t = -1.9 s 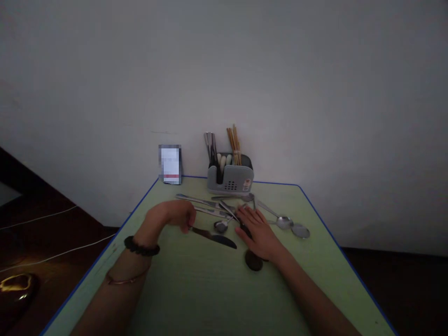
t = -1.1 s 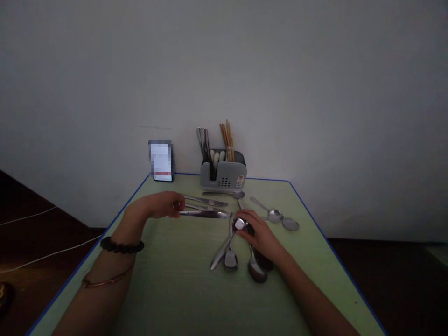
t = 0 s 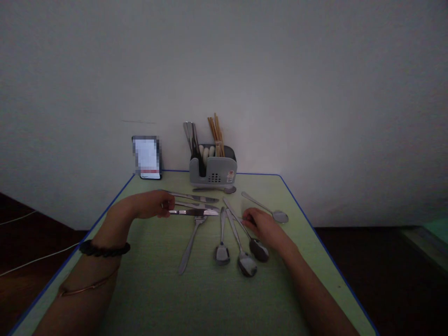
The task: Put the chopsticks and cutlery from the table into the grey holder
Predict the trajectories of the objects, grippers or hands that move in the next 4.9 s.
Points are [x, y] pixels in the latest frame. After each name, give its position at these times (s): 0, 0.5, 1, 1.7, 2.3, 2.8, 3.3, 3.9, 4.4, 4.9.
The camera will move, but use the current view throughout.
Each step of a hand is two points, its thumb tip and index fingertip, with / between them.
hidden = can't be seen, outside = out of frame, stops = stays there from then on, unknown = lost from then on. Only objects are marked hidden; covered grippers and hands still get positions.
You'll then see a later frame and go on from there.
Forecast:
steel table knife: [182, 212] [183, 210] [203, 199] [195, 173] [223, 160] [221, 114] [195, 139] [196, 147] [195, 146] hidden
long steel spoon: [252, 204] [249, 206] [247, 207] [237, 212] [237, 212] [237, 212] [237, 212] hidden hidden hidden
left hand: [167, 214]/[168, 212] [169, 212]/[170, 211] [191, 197]/[195, 198] [182, 161]/[180, 161] [193, 181]/[195, 190] [177, 180]/[175, 191] [178, 183]/[177, 191] [181, 187]/[181, 192] [184, 191]/[184, 194] [187, 195]/[189, 191]
right hand: [245, 222]/[244, 220] [255, 212]/[250, 206] [217, 206]/[214, 196] [203, 185]/[197, 188] [225, 154]/[226, 152] [235, 97]/[236, 99] [186, 128]/[187, 131] [193, 139]/[195, 137] [192, 145]/[196, 134] [207, 174]/[200, 164]

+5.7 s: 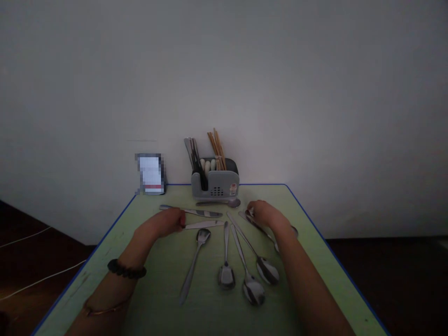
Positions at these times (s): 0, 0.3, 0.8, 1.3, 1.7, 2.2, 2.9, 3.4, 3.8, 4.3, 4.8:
steel table knife: [194, 226] [194, 227] [194, 227] [191, 227] [198, 216] [199, 215] [196, 208] [202, 210] [205, 201] [221, 198] [217, 198]
left hand: [177, 228]/[181, 226] [177, 230]/[182, 228] [177, 229]/[182, 227] [175, 230]/[176, 230] [185, 215]/[189, 218] [197, 215]/[200, 216] [190, 206]/[185, 213] [195, 210]/[190, 207] [191, 195]/[189, 191] [200, 209]/[200, 215] [193, 211]/[192, 222]
right hand: [255, 215]/[248, 211] [248, 212]/[241, 198] [245, 220]/[234, 210] [256, 220]/[250, 213] [231, 215]/[232, 211] [221, 223]/[223, 229] [230, 209]/[229, 221] [224, 219]/[231, 229] [221, 209]/[222, 218] [221, 191]/[222, 192] [229, 182]/[225, 189]

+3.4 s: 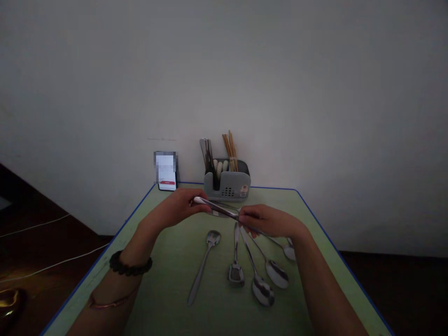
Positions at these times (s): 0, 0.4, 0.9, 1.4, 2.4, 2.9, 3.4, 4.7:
steel table knife: [218, 208] [221, 199] [237, 197] [232, 197] [222, 129] [208, 154] [210, 162] hidden
left hand: [210, 208]/[204, 205] [207, 193]/[204, 189] [215, 207]/[213, 213] [209, 209]/[205, 219] [196, 196]/[195, 204] [198, 202]/[201, 206] [199, 204]/[202, 205] [194, 215]/[196, 204]
right hand: [238, 219]/[244, 229] [235, 209]/[236, 217] [237, 191]/[237, 192] [245, 182]/[240, 189] [221, 112]/[223, 120] [198, 143]/[200, 148] [204, 155]/[206, 152] [249, 215]/[242, 214]

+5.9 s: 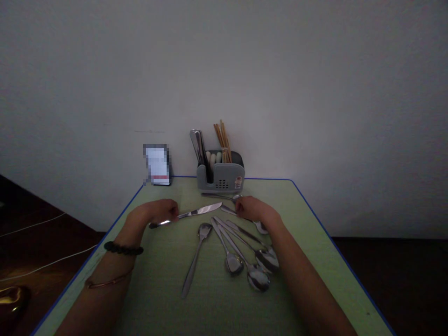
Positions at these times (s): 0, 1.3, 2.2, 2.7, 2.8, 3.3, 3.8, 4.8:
steel table knife: [188, 214] [206, 216] [206, 215] [200, 219] [198, 219] [202, 206] [199, 213] [205, 210]
long steel spoon: [245, 218] [246, 232] [247, 228] stops
left hand: [174, 218]/[174, 217] [212, 228]/[206, 214] [209, 218]/[205, 214] [192, 225]/[188, 226] [190, 225]/[186, 226] [195, 207]/[202, 207] [189, 213]/[198, 212] [201, 210]/[203, 212]
right hand: [242, 214]/[237, 213] [227, 234]/[231, 221] [230, 225]/[236, 222] [232, 220]/[237, 217] [231, 218]/[236, 217] [220, 208]/[219, 197] [236, 219]/[236, 208] [224, 215]/[223, 221]

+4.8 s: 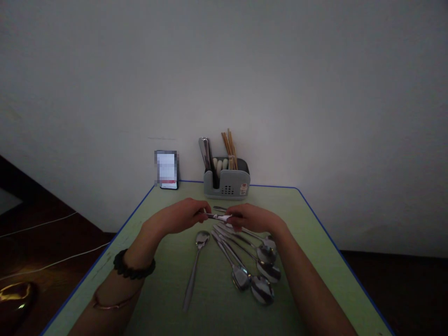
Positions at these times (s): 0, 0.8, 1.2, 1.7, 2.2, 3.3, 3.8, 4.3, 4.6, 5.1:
steel table knife: [211, 216] [215, 212] [215, 197] [217, 187] [234, 188] [240, 182] [245, 182] stops
left hand: [207, 215]/[209, 217] [216, 206]/[209, 209] [211, 194]/[209, 196] [204, 181]/[202, 182] [214, 196]/[215, 199] [210, 202]/[207, 198] [209, 194]/[213, 196] [209, 193]/[213, 190] stops
right hand: [230, 221]/[228, 227] [228, 216]/[232, 218] [231, 204]/[229, 203] [234, 196]/[229, 203] [237, 184]/[236, 182] [257, 170]/[252, 171] [263, 166]/[266, 180] [265, 167]/[266, 178] [266, 169]/[263, 176] [264, 173]/[264, 177]

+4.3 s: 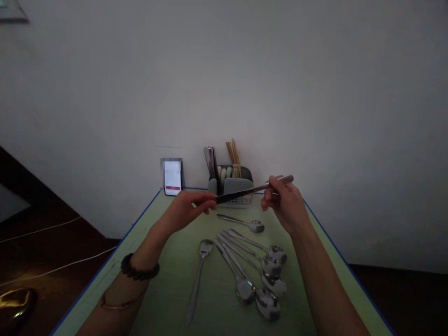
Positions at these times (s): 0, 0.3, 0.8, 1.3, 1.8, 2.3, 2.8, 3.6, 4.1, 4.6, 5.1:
steel table knife: [250, 190] [251, 190] [250, 192] [247, 190] [251, 191] [245, 193] [238, 162] [212, 168] [209, 170] stops
left hand: [214, 201]/[218, 199] [214, 201]/[217, 197] [215, 201]/[216, 199] [214, 197]/[213, 198] [213, 203]/[222, 199] [215, 203]/[209, 208] [200, 219]/[200, 215] [207, 227]/[208, 220] [207, 226]/[208, 220] [208, 226]/[209, 221] [209, 237]/[209, 224]
right hand: [269, 177]/[270, 187] [270, 179]/[267, 186] [268, 182]/[268, 187] [265, 180]/[263, 186] [269, 178]/[268, 184] [258, 178]/[257, 188] [248, 150]/[247, 156] [204, 157]/[212, 159] unknown

